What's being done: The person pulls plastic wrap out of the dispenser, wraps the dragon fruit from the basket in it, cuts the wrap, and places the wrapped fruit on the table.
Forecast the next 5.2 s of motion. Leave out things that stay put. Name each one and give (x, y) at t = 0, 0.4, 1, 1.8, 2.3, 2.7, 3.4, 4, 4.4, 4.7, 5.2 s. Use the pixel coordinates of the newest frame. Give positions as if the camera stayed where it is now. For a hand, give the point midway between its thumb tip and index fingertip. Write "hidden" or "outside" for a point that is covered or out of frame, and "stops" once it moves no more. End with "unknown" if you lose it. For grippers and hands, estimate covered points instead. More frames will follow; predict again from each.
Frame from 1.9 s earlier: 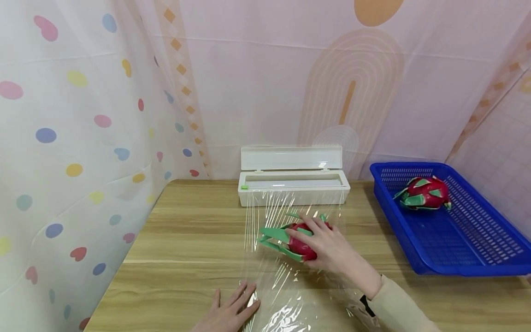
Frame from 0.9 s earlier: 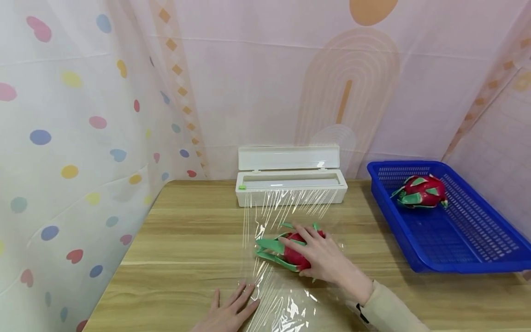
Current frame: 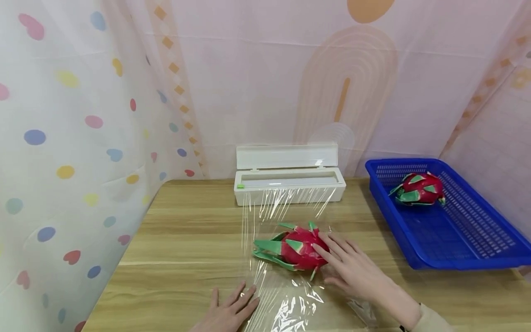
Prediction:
sheet of clear plastic wrap: (293, 272) (293, 272) (294, 269) (292, 262) (290, 259) (290, 258) (288, 256) (288, 254) (290, 246) (290, 239) (292, 234)
left hand: (248, 316) (249, 316) (250, 325) (250, 325) (251, 326) (251, 326) (253, 328) (247, 322) (251, 282) (272, 248) (293, 228)
right hand: (306, 261) (326, 287) (342, 315) (327, 256) (305, 241) (304, 240) (287, 250) stops

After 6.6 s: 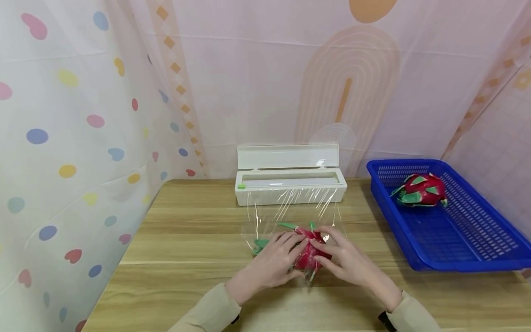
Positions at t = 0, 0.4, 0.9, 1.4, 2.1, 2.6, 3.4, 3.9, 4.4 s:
red dragon fruit with green leaves: (299, 251) (299, 251) (300, 250) (298, 245) (301, 234) (300, 225) (301, 218) (298, 213) (299, 212)
sheet of clear plastic wrap: (295, 235) (295, 235) (295, 234) (295, 231) (299, 225) (298, 220) (299, 214) (296, 211) (298, 210)
left hand: (295, 257) (295, 261) (296, 256) (290, 241) (295, 220) (290, 209) (295, 211) (289, 212) (289, 211)
right hand: (299, 246) (301, 249) (297, 258) (294, 248) (299, 230) (299, 219) (302, 214) (295, 210) (295, 209)

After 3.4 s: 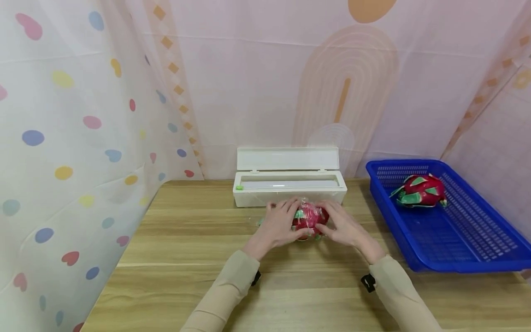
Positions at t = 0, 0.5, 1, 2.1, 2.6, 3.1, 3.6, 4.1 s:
left hand: (294, 213) (288, 214) (288, 212) (286, 209) (277, 202) (233, 183) (230, 185) (229, 186)
right hand: (301, 215) (294, 212) (295, 210) (294, 205) (296, 202) (285, 188) (263, 183) (238, 187)

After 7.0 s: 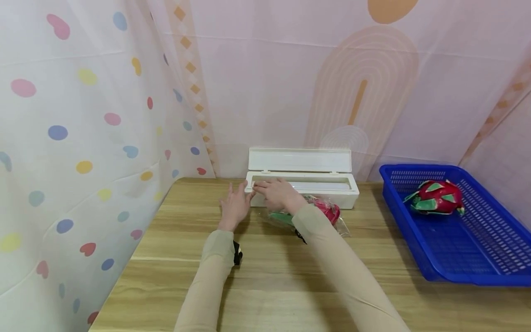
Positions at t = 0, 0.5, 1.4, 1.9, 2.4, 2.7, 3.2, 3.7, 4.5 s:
right hand: (246, 193) (253, 192) (273, 191) (280, 190) (286, 190) (290, 189) (309, 190) (320, 191) (335, 192)

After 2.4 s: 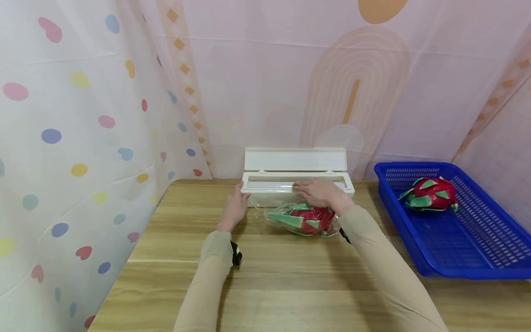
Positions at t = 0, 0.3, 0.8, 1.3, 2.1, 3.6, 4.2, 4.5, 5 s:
left hand: (234, 186) (235, 185) (234, 186) (234, 186) (234, 187) (237, 187) (233, 188) (246, 184) (289, 214)
right hand: (282, 190) (286, 189) (305, 189) (316, 191) (331, 191) (336, 189) (322, 194) (309, 208) (301, 215)

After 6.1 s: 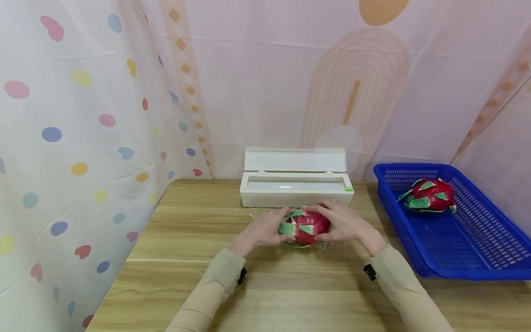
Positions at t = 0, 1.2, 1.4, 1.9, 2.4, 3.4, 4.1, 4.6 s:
left hand: (283, 223) (300, 220) (301, 221) (301, 222) (300, 221) (298, 220) (288, 220) (258, 204)
right hand: (297, 223) (325, 199) (319, 200) (313, 197) (311, 199) (301, 210) (281, 224) (281, 225)

